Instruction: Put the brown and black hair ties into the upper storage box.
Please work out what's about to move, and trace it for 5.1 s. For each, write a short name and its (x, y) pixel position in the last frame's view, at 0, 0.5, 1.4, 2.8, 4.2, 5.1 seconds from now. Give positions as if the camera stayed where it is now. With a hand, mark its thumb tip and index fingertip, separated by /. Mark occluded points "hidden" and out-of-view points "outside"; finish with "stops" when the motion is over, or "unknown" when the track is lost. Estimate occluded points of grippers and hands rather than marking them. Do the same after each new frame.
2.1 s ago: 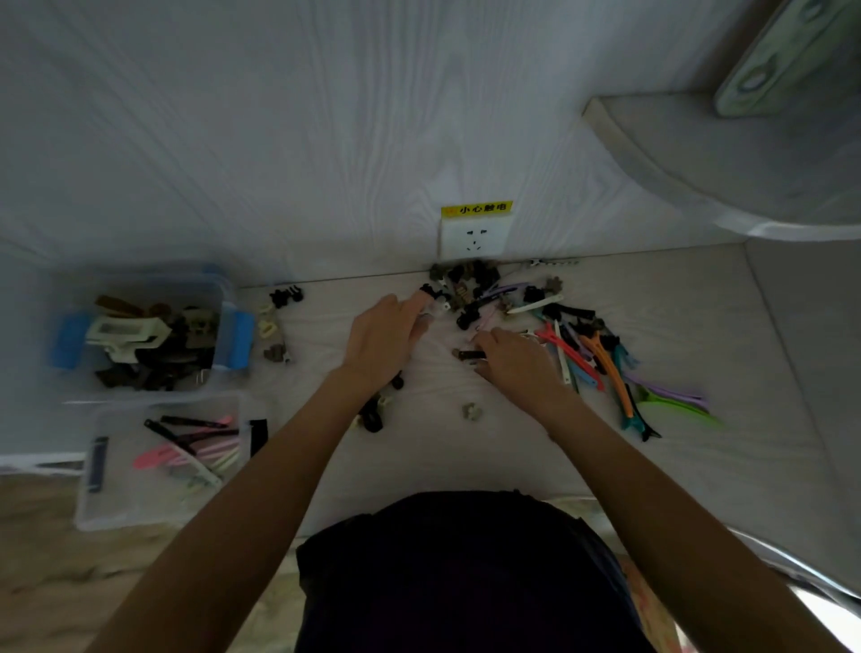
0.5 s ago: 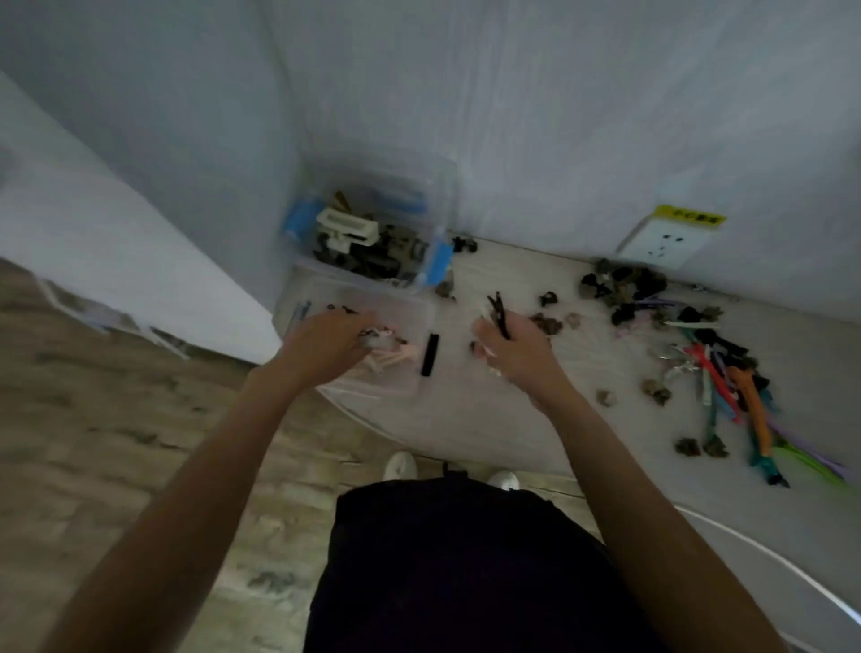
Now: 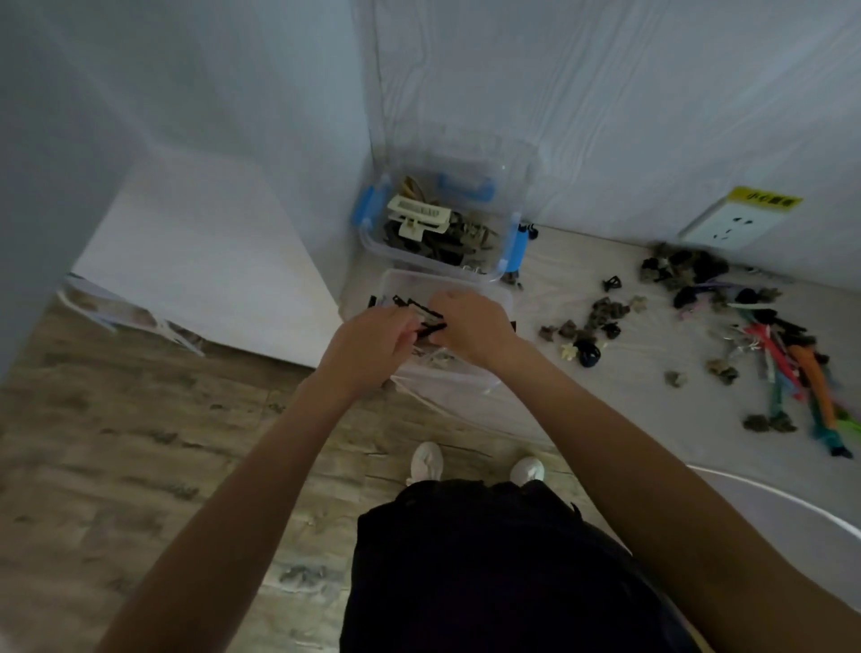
bunch of small brown and black claw clips: (581, 343) (581, 343) (581, 343) (581, 343) (581, 343) (613, 349)
bunch of small brown claw clips: (724, 370) (724, 370) (724, 370) (585, 248) (484, 209) hidden
left hand: (412, 328)/(415, 325) (582, 338)/(582, 331) (652, 382)/(656, 342) (573, 253)/(577, 246) (577, 266)/(576, 239) (606, 367)/(595, 330)
right hand: (432, 326)/(436, 304) (619, 376)/(611, 361) (746, 397)/(757, 359) (576, 260)/(573, 235) (587, 313)/(576, 295) (607, 361)/(616, 335)

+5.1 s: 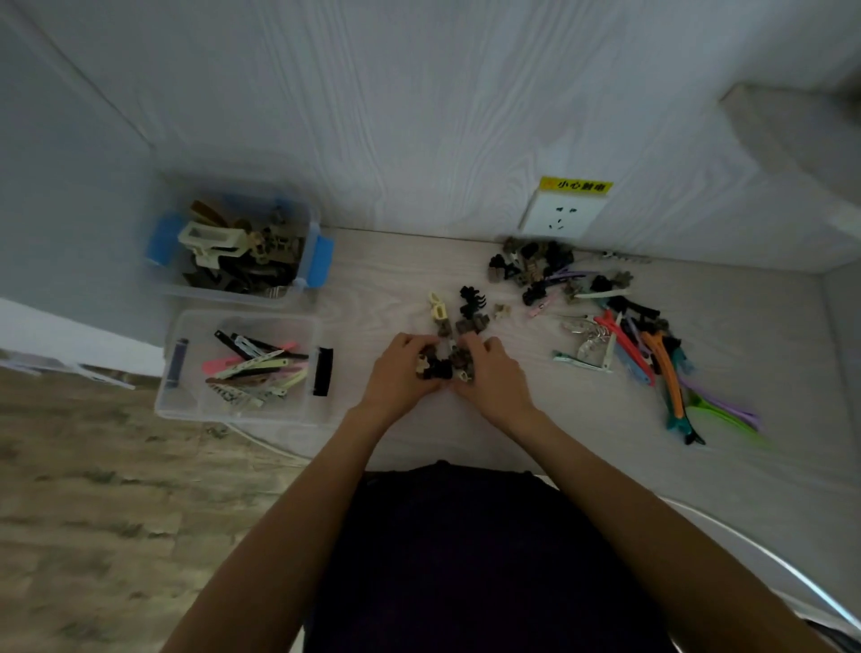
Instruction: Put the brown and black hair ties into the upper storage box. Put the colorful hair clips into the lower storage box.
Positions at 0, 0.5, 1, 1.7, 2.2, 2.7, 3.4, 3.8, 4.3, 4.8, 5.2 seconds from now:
red hair clip: (627, 345) (627, 345) (627, 345) (627, 345) (627, 345) (627, 345) (627, 345) (609, 335) (581, 330) (583, 311) (567, 319)
bunch of small brown and black claw clips: (444, 364) (439, 357) (291, 264) (250, 233) hidden hidden hidden hidden hidden hidden hidden
white hair clip: hidden hidden hidden hidden hidden hidden hidden (531, 337) (530, 335) (529, 332) (498, 318)
left hand: (445, 381)/(437, 341) (449, 369)/(447, 341) (306, 280)/(291, 241) (287, 256)/(292, 243) (437, 350)/(448, 326) (480, 315)/(476, 309) (549, 309)/(545, 293) (511, 329)/(509, 317) (532, 320)/(527, 306) (516, 327)/(506, 323) (486, 329)/(476, 325)
right hand: (444, 375)/(459, 344) (455, 367)/(456, 340) (308, 286)/(306, 246) (396, 283)/(381, 269) (513, 378)/(502, 355) (563, 383)/(557, 374) (606, 348)/(608, 331) (612, 365)/(607, 359) (599, 337)/(597, 317) (599, 307)/(592, 296) (605, 320)/(592, 302)

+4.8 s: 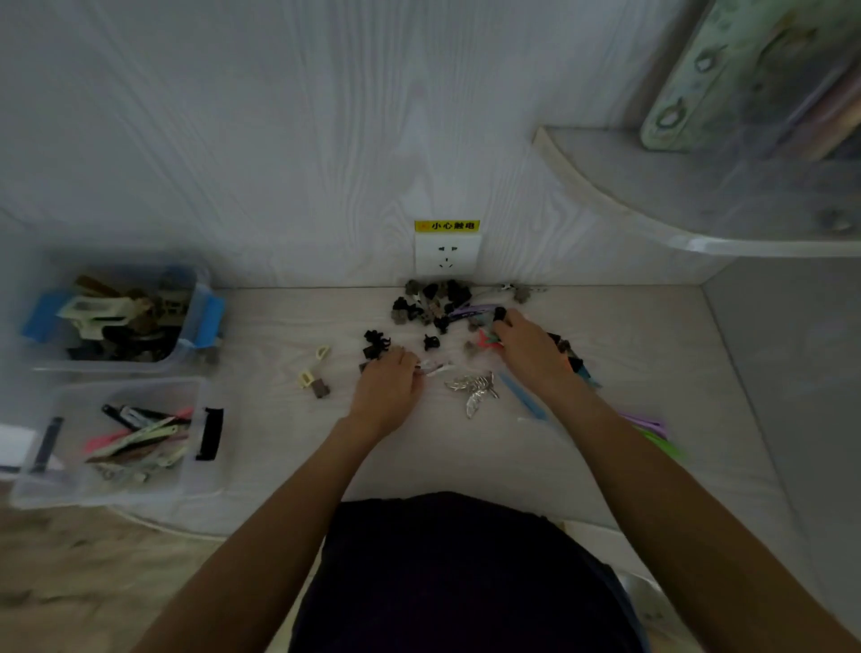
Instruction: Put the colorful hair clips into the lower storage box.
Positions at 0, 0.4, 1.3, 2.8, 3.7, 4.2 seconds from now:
red hair clip: (486, 342) (472, 352) (116, 409) (146, 426) stops
light blue hair clip: (522, 396) (522, 396) (522, 396) (535, 413) (510, 372) (497, 351)
slim black hair clip: hidden hidden (526, 356) (526, 356) (526, 356) (515, 340)
white hair clip: (436, 369) (397, 357) (132, 447) hidden hidden hidden
left hand: (420, 365)/(413, 362) (384, 369)/(378, 367) (119, 469)/(133, 445) (530, 420)/(538, 402) (476, 331)/(481, 311) (492, 346)/(487, 339)
right hand: (501, 336)/(495, 327) (507, 348)/(494, 332) (98, 385)/(116, 381) (602, 453)/(602, 427) (554, 397)/(554, 382) (520, 359)/(525, 346)

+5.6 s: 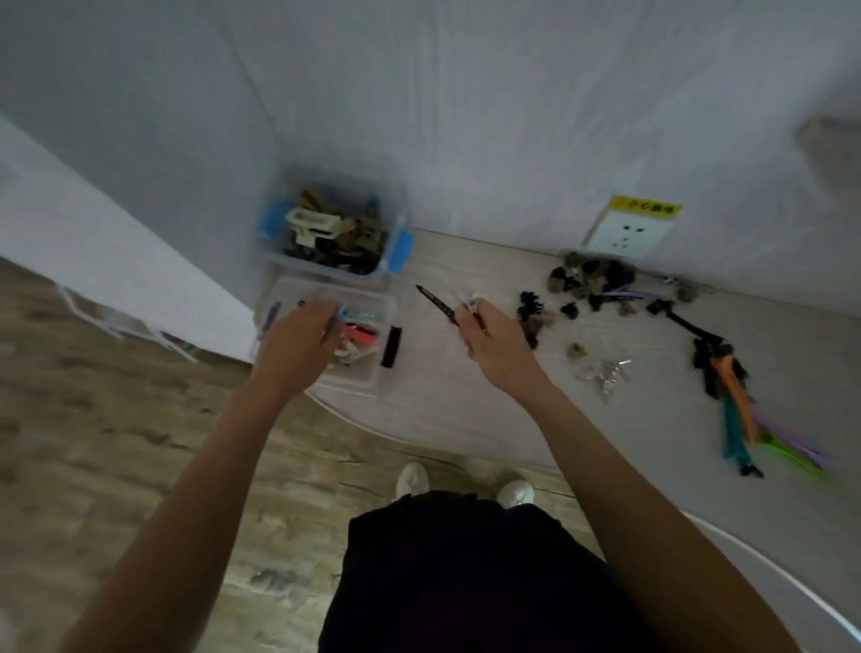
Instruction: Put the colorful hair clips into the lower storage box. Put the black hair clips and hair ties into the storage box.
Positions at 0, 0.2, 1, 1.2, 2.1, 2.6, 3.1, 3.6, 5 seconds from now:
orange hair clip: (736, 392) (736, 392) (736, 392) (736, 392) (736, 392) (736, 392) (739, 403) (661, 315) (288, 340)
teal hair clip: (735, 431) (735, 431) (735, 431) (735, 431) (735, 431) (736, 435) (728, 408) (634, 327) (311, 338)
lime green hair clip: (791, 454) (791, 454) (791, 454) (791, 454) (758, 465) (754, 444) (737, 437) (691, 380) (334, 321)
long purple hair clip: (796, 443) (796, 443) (796, 443) (796, 443) (769, 428) (756, 433) (753, 446) (707, 400) (345, 309)
light blue hair clip: (347, 315) (323, 342) (323, 342) (323, 342) hidden hidden hidden hidden hidden
slim black hair clip: (439, 304) (355, 300) hidden hidden hidden hidden hidden hidden hidden
left hand: (333, 320)/(334, 308) (312, 353)/(315, 332) (439, 344)/(450, 332) (555, 387)/(574, 359) (691, 457)/(727, 442) (717, 426)/(725, 419) (713, 395)/(719, 381) (634, 332)/(623, 321) (511, 360)/(522, 343)
right hand: (457, 308)/(461, 333) (383, 300)/(398, 324) (483, 374)/(473, 364) (627, 425)/(615, 405) (790, 483)/(793, 473) (784, 458)/(787, 452) (753, 458)/(764, 439) (701, 393)/(709, 380) (569, 367)/(570, 358)

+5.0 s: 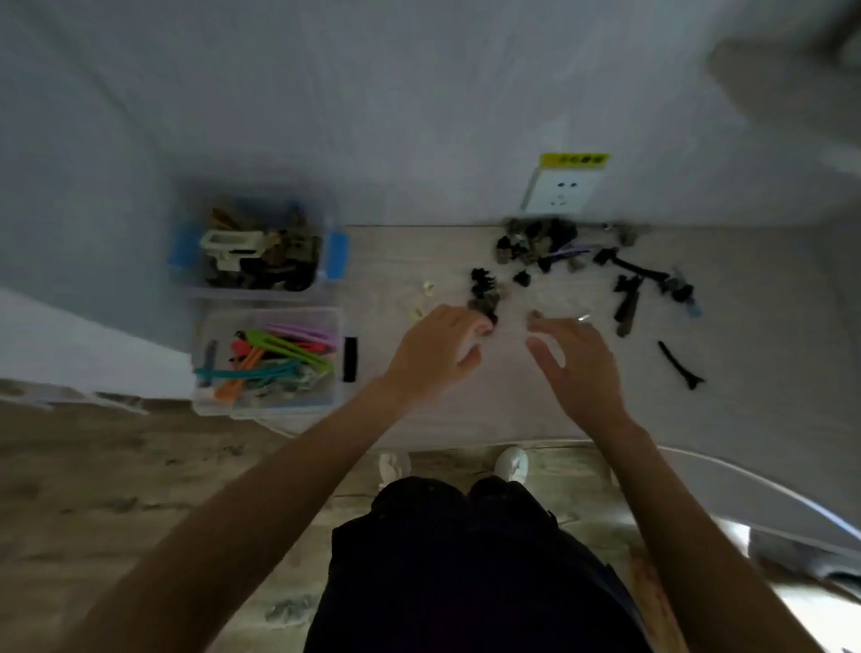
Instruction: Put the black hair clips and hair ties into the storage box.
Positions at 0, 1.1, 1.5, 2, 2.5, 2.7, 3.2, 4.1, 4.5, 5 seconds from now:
thin lilac hair clip: (572, 250) (572, 250) (572, 250) (572, 250) (572, 250) (572, 250) (572, 250) (556, 277) (550, 287) (580, 266)
long black hair clip: (640, 269) (640, 269) (640, 269) (640, 269) (640, 269) (640, 269) (640, 269) (640, 255) (615, 250) (630, 268)
black sectioning hair clip: (681, 366) (694, 292) (710, 353) (578, 327) (304, 320) (276, 326) (302, 341) hidden hidden hidden
dark brown hair clips: (627, 307) (621, 299) (629, 308) (491, 320) (272, 353) hidden hidden hidden hidden hidden
left hand: (475, 345)/(482, 325) (623, 316)/(619, 293) (624, 305)/(620, 293) (487, 327)/(493, 314) (271, 367)/(272, 345) (255, 373)/(253, 348) (423, 318)/(426, 312) (540, 270)/(545, 259) (533, 284)/(532, 270) (577, 259)/(568, 254)
right hand: (534, 339)/(533, 329) (693, 299)/(699, 286) (699, 358)/(705, 349) (575, 336)/(569, 324) (317, 324)/(308, 312) (296, 331)/(285, 311) (489, 333)/(477, 324) (658, 260)/(648, 253) (628, 251)/(624, 248) (634, 267)/(633, 268)

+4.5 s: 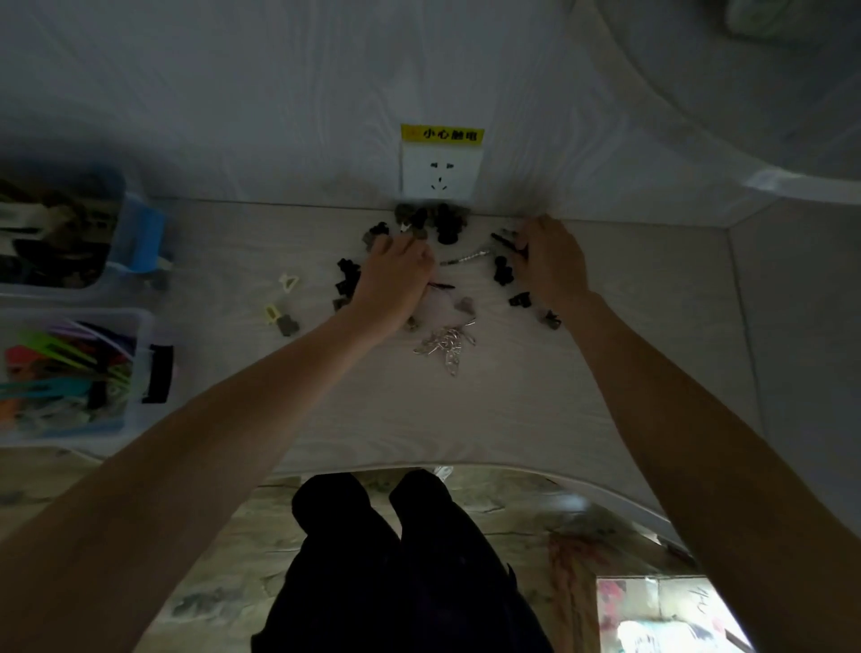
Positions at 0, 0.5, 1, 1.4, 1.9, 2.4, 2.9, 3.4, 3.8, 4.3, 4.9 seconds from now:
teal hair clip: (40, 386) (40, 386) (40, 386) (40, 386) (40, 386) (40, 386) (40, 386) (40, 386) (40, 386) (36, 399) (85, 405)
thin lilac hair clip: (439, 284) (471, 262) (460, 272) (458, 269) (467, 268) (414, 302) (345, 287) (54, 352) hidden hidden hidden
long black hair clip: (510, 245) (526, 267) (578, 252) (578, 252) (560, 253) (464, 301) (450, 256) (61, 316) hidden hidden hidden
left hand: (415, 281)/(416, 265) (461, 255)/(456, 248) (439, 270)/(439, 261) (443, 268)/(440, 255) (454, 267)/(457, 261) (393, 302)/(394, 296) (313, 296)/(319, 289) (29, 374)/(37, 351) outside outside (31, 376)/(52, 353)
right hand: (525, 248)/(523, 243) (532, 265)/(533, 266) (502, 249)/(503, 247) (504, 285)/(498, 282) (578, 242)/(574, 239) (486, 297)/(488, 283) (457, 262)/(464, 253) (108, 317)/(118, 305) (49, 366)/(46, 339) (78, 374)/(73, 349) (95, 411)/(115, 376)

